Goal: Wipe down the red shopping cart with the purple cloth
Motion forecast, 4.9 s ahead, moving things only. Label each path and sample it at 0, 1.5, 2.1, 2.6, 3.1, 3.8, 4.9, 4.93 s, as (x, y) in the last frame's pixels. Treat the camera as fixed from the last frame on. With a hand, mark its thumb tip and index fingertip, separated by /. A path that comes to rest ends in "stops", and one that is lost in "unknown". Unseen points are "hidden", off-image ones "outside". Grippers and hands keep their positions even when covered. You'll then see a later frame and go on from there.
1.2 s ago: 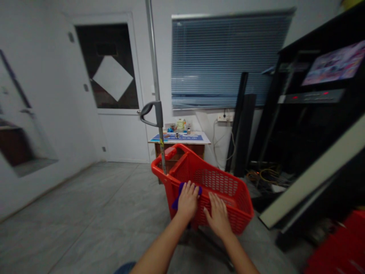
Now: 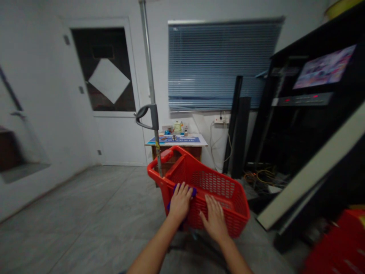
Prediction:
purple cloth: (181, 196) (181, 195) (187, 197) (186, 198) (186, 197) (192, 198) stops
left hand: (192, 195)/(194, 188) (192, 195)/(195, 188) (197, 198)/(199, 191) (196, 198)/(199, 191) (196, 198)/(198, 191) (199, 201)/(201, 193) stops
right hand: (202, 211)/(206, 196) (206, 211)/(208, 196) (202, 211)/(207, 196) (202, 212)/(207, 196) (202, 213)/(207, 197) (203, 214)/(207, 197) (208, 216)/(212, 200) (208, 216)/(212, 199)

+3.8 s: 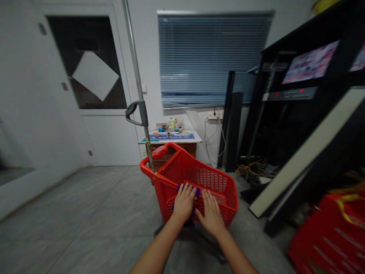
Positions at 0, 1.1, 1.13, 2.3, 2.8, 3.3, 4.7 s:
purple cloth: (187, 194) (189, 195) (188, 194) (189, 194) (190, 194) (192, 196) (195, 196)
left hand: (194, 196)/(196, 188) (198, 196)/(198, 189) (196, 195)/(197, 188) (197, 195)/(198, 188) (197, 195)/(198, 188) (198, 195)/(199, 188) (203, 198)/(204, 191)
right hand: (198, 208)/(202, 191) (203, 210)/(207, 194) (203, 210)/(206, 194) (207, 209)/(210, 194) (205, 210)/(208, 195) (204, 210)/(208, 195) (206, 211)/(213, 196)

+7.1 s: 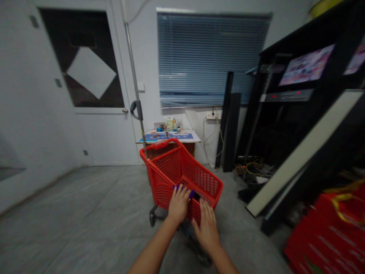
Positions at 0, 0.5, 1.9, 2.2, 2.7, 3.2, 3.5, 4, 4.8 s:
red shopping cart: (180, 182) (179, 181) (179, 181) (178, 181) (177, 180) (176, 180) (176, 180) (175, 180) (171, 180)
purple cloth: (183, 195) (187, 197) (186, 200) (182, 197) (179, 198) (172, 201) (174, 204) (171, 202) (161, 209)
left hand: (188, 198)/(191, 191) (191, 201)/(194, 194) (191, 205)/(194, 197) (187, 201)/(189, 193) (183, 203)/(186, 196) (177, 204)/(181, 197) (179, 206)/(183, 198) (176, 207)/(180, 199) (169, 212)/(171, 202)
right hand: (194, 218)/(200, 201) (197, 217)/(200, 202) (193, 218)/(200, 202) (192, 219)/(198, 202) (193, 216)/(196, 201) (185, 217)/(189, 201) (184, 218)/(189, 202) (185, 217)/(187, 201) (179, 213)/(181, 199)

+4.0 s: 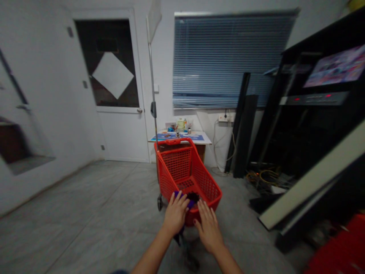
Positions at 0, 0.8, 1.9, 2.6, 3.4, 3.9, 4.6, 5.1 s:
red shopping cart: (186, 180) (183, 180) (179, 180) (178, 179) (179, 180) (179, 179) (178, 179) (176, 181)
purple cloth: (182, 202) (172, 208) (167, 206) (163, 209) (165, 209) (166, 208) (162, 208) (162, 210)
left hand: (187, 207)/(191, 201) (180, 212)/(182, 202) (174, 210)/(175, 200) (170, 210)/(172, 200) (173, 210)/(175, 200) (173, 211)/(176, 200) (166, 213)/(171, 200) (170, 210)/(173, 200)
right hand: (196, 219)/(198, 203) (190, 214)/(191, 200) (182, 213)/(185, 198) (179, 213)/(183, 199) (178, 218)/(182, 201) (177, 217)/(181, 201) (179, 216)/(182, 200) (180, 215)/(184, 200)

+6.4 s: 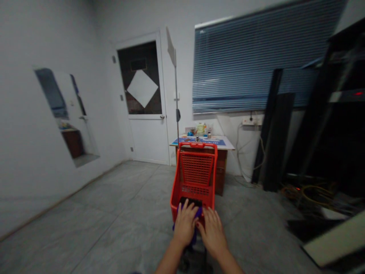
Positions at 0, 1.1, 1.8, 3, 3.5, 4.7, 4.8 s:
red shopping cart: (194, 185) (197, 185) (196, 185) (196, 184) (196, 184) (209, 188) (209, 188)
purple cloth: (189, 216) (184, 213) (190, 217) (189, 214) (183, 214) stops
left hand: (193, 216)/(198, 207) (189, 216)/(192, 207) (194, 219)/(197, 209) (193, 218)/(197, 208) (186, 217)/(191, 208) (185, 217)/(188, 205) (187, 217)/(189, 205)
right hand: (197, 221)/(202, 209) (194, 227)/(198, 209) (202, 222)/(203, 204) (203, 212)/(203, 198) (199, 212)/(200, 201) (191, 220)/(193, 202) (192, 220)/(193, 203)

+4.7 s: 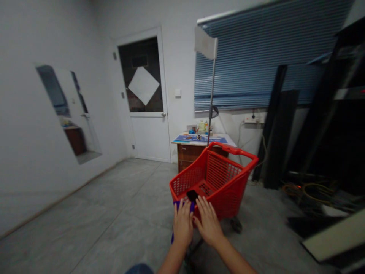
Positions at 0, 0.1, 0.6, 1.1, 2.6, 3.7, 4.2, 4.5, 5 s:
red shopping cart: (211, 185) (211, 185) (213, 185) (213, 185) (215, 187) (224, 194) stops
left hand: (188, 213)/(190, 202) (189, 212)/(192, 201) (190, 210)/(192, 199) (191, 209)/(194, 198) (191, 207)/(194, 198) (188, 204)/(192, 194) (188, 203)/(192, 195) (187, 205)/(192, 196) (190, 206)/(194, 195)
right hand: (194, 216)/(195, 199) (194, 216)/(195, 199) (199, 209)/(200, 195) (199, 210)/(201, 194) (199, 209)/(200, 195) (198, 209)/(201, 194) (198, 210)/(200, 195) (200, 211)/(202, 196) (201, 211)/(202, 197)

